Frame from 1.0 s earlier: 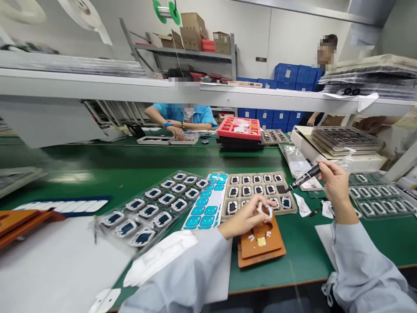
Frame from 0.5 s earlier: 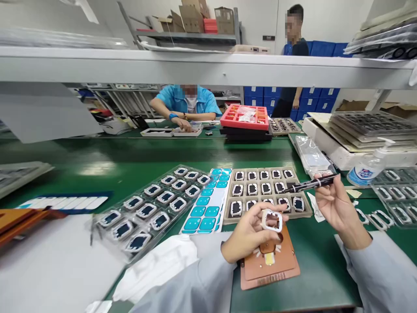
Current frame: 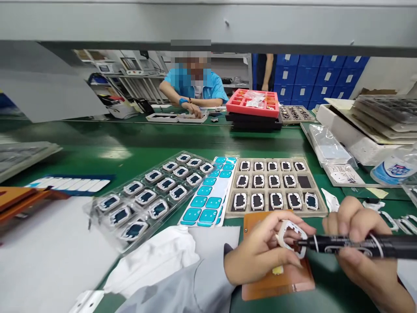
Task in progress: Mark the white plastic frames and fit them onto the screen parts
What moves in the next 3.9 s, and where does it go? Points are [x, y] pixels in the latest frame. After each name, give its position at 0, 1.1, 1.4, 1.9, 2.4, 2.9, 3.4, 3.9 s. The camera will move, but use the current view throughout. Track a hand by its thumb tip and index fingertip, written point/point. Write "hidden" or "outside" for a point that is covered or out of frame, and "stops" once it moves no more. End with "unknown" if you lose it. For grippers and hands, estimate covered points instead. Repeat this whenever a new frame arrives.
black marker pen: [358, 246] [346, 246] [346, 251] [345, 252] [348, 254] [349, 252] [347, 258] [346, 264]
left hand: [303, 265]/[300, 226] [309, 279]/[307, 234] [308, 279]/[307, 234] [309, 282]/[307, 238] [314, 273]/[306, 240] [312, 272]/[305, 236] [304, 273]/[301, 232] [306, 277]/[306, 231]
right hand: [342, 249]/[352, 242] [349, 240]/[343, 244] [342, 248]/[337, 247] [343, 249]/[336, 247] [316, 247]/[323, 247] [318, 244]/[331, 252] unknown

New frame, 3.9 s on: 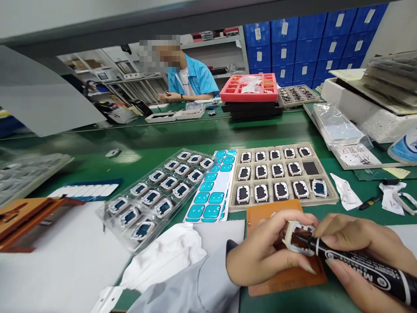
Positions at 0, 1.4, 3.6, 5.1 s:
white plastic frame: [300, 238] [307, 245] [281, 228] [284, 249]
black marker pen: [365, 270] hidden [386, 288] hidden
left hand: [314, 278]/[313, 225] [325, 273]/[319, 232] [283, 201]/[286, 217] [281, 222]/[294, 236]

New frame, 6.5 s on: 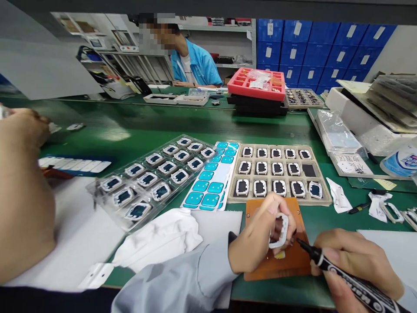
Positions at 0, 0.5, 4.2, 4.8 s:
white plastic frame: [279, 230] [267, 213] [263, 212] [278, 226]
black marker pen: [352, 283] [350, 255] hidden [347, 272]
left hand: [277, 202]/[284, 218] [271, 188]/[278, 204] [267, 183]/[274, 200] [275, 196]/[283, 212]
right hand: [324, 262]/[320, 258] [325, 248]/[326, 233] unknown

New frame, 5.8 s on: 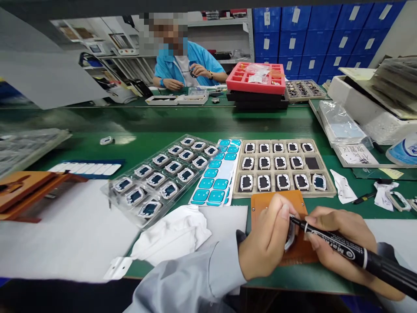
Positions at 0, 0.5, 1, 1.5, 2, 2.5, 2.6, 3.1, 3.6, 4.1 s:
white plastic frame: [290, 233] [291, 235] [292, 238] [290, 238] [273, 210] [285, 221] [287, 226] [290, 230] [292, 234] [282, 218]
black marker pen: [354, 257] [358, 259] [363, 260] [362, 263] [356, 239] [350, 249] [351, 254] [351, 249] [354, 249] [360, 257]
left hand: [286, 206]/[295, 220] [287, 205]/[295, 222] [288, 209]/[295, 224] [289, 207]/[295, 222] [274, 182]/[280, 198] [282, 187]/[290, 206] [286, 194]/[292, 211] [289, 198]/[295, 217] [291, 203]/[296, 220] [284, 186]/[288, 203]

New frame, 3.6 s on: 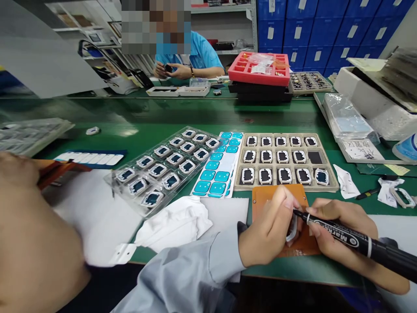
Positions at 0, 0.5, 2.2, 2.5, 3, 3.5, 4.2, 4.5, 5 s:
white plastic frame: [293, 226] [283, 210] [289, 214] [301, 223] outside hidden hidden hidden hidden
black marker pen: [357, 243] [365, 251] [396, 246] [348, 247] outside outside [416, 150] [413, 156] [391, 152]
black marker cap: [389, 177] [389, 177] [389, 177] [389, 177] [389, 177] [389, 177] [389, 177] [379, 174] [356, 167]
left hand: [293, 195]/[297, 212] [286, 178]/[289, 196] [277, 204]/[301, 187] [303, 224]/[302, 188] [306, 204]/[307, 194] [302, 201]/[307, 197] [286, 205]/[291, 200] [291, 208]/[293, 201] [290, 194]/[286, 175]
right hand: [313, 220]/[315, 228] [322, 232]/[326, 232] [357, 238]/[374, 221] [292, 233]/[306, 232] outside outside [397, 142]/[393, 143] [377, 166]/[385, 159] [338, 170]/[344, 159]

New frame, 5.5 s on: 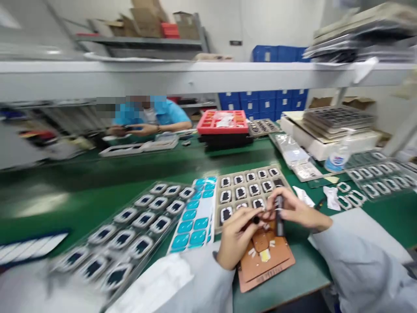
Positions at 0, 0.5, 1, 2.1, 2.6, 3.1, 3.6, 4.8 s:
black marker pen: [279, 215] [300, 209] [291, 219] [315, 158] [317, 162] stops
black marker cap: [259, 216] [253, 220] [261, 227] [306, 149] stops
white plastic frame: [272, 202] [272, 202] [272, 202] [272, 202] [272, 202] [272, 202] [279, 202] [274, 222]
left hand: [259, 220]/[266, 211] [263, 220]/[265, 207] [272, 232]/[270, 225] [209, 221]/[199, 213] [211, 220]/[202, 216] unknown
right hand: [282, 216]/[273, 202] [301, 208]/[285, 202] [275, 220]/[275, 224] [316, 166]/[317, 160] [299, 173]/[299, 169] [280, 197]/[279, 198] [272, 210]/[270, 207] [271, 231]/[269, 228]

